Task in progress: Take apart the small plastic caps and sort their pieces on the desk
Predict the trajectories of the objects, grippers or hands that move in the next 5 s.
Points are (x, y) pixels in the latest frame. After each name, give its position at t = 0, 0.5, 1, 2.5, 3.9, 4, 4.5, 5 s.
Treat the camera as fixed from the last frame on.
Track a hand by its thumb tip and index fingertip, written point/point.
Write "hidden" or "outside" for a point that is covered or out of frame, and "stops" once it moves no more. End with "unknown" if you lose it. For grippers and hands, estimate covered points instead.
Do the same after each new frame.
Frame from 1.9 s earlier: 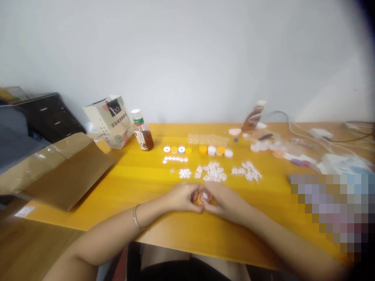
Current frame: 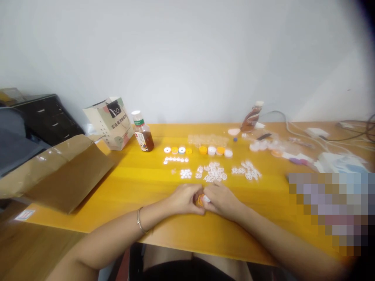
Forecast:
white plastic cap insert: (206, 199) (208, 172) (203, 173) (204, 185) (203, 183) (202, 183) (203, 183) (199, 176)
left hand: (204, 210)/(199, 200) (209, 215)/(198, 200) (202, 185)/(203, 174) (201, 187)/(205, 182) (201, 187)/(204, 181) (201, 187)/(203, 180) (201, 186)/(203, 181) (196, 180)/(202, 167)
right hand: (204, 193)/(208, 198) (206, 174)/(202, 168) (207, 175)/(205, 170) (205, 181)/(204, 180) (204, 179)/(208, 183) (204, 179)/(207, 183) (208, 176)/(211, 180) (210, 170)/(209, 172)

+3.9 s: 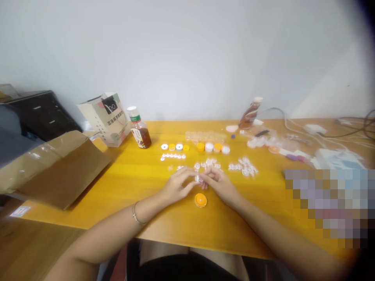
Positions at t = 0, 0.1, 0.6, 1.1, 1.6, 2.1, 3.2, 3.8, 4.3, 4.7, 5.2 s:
white plastic cap insert: (198, 179) (198, 179) (198, 179) (194, 172) (196, 173) (198, 178) (201, 182) (198, 181) (197, 181) (195, 180) (197, 178)
left hand: (196, 182)/(199, 176) (197, 182)/(199, 176) (196, 182)/(198, 176) (191, 176)/(197, 163) (194, 179)/(200, 166) (197, 179)/(195, 184) (197, 180)/(199, 189) (198, 179)/(195, 189) (196, 179)/(195, 187) (195, 176)/(194, 185) (195, 177)/(196, 184)
right hand: (199, 175)/(203, 178) (200, 175)/(203, 179) (203, 172)/(206, 176) (206, 166)/(205, 168) (203, 170)/(201, 173) (202, 178)/(201, 177) (203, 177)/(206, 181) (200, 177)/(204, 186) (208, 169)/(214, 181) (205, 167)/(211, 171) (203, 170)/(204, 169)

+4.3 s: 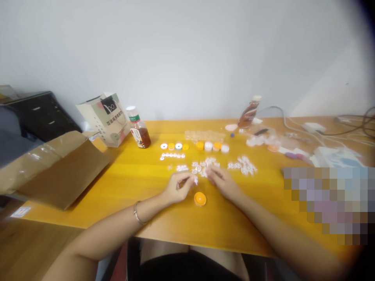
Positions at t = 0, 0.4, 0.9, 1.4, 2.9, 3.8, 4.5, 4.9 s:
orange plastic cap: (200, 199) (200, 199) (200, 199) (200, 199) (200, 197) (229, 147) (225, 146) (225, 146)
left hand: (195, 178)/(193, 186) (193, 175)/(193, 184) (194, 176)/(195, 183) (197, 179)/(199, 182) (202, 210)/(197, 194) (202, 209)/(200, 194) (200, 207)/(201, 194) (198, 201)/(198, 193)
right hand: (207, 168)/(213, 180) (204, 166)/(210, 170) (202, 169)/(203, 168) (217, 162)/(215, 160) (203, 204)/(202, 197) (227, 149)/(228, 147) (207, 175)/(210, 174) (201, 200)/(202, 194)

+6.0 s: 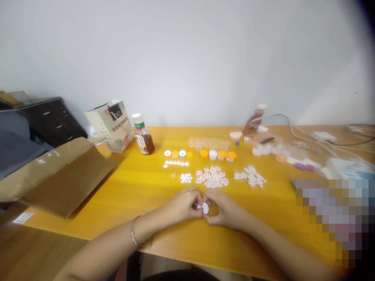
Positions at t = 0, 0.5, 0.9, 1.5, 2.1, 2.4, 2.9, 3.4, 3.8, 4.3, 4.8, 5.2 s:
tiny white plastic plug: (199, 206) (192, 188) (190, 188) (187, 189) hidden hidden hidden hidden hidden hidden hidden hidden
left hand: (203, 212)/(201, 206) (195, 191)/(194, 192) (182, 177)/(186, 178) (187, 180)/(190, 180) (199, 196)/(199, 195) (205, 211)/(208, 208) (205, 207)/(205, 205) (207, 207)/(202, 205) (187, 179)/(184, 180) (189, 183)/(186, 183) (201, 203)/(199, 203) (199, 204)/(198, 204)

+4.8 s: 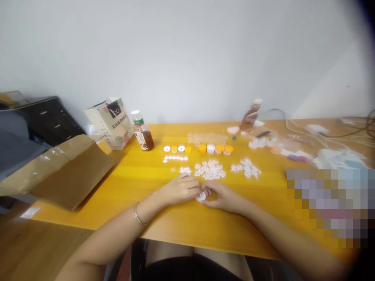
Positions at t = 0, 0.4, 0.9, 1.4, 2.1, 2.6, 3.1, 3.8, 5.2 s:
white plastic disc: (201, 196) (202, 196) (204, 195) (203, 196) (203, 195) (201, 196) (201, 195) (204, 189) (190, 149)
left hand: (200, 194)/(198, 193) (198, 195)/(197, 195) (197, 196)/(196, 195) (198, 195)/(196, 195) (199, 195)/(197, 195) (197, 189)/(196, 188) (171, 170)/(171, 171) (197, 192)/(202, 194) (193, 160)/(193, 159)
right hand: (203, 201)/(204, 196) (203, 200)/(205, 196) (204, 200)/(205, 196) (203, 200)/(204, 196) (203, 200)/(205, 196) (204, 201)/(203, 196) (205, 201)/(201, 195) (203, 194)/(202, 188) (230, 160)/(228, 155)

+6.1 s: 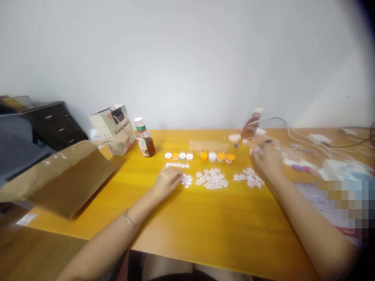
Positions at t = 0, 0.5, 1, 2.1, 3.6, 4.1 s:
left hand: (183, 177)/(184, 178) (171, 167)/(171, 167) (196, 207)/(196, 193) (202, 214)/(199, 202) stops

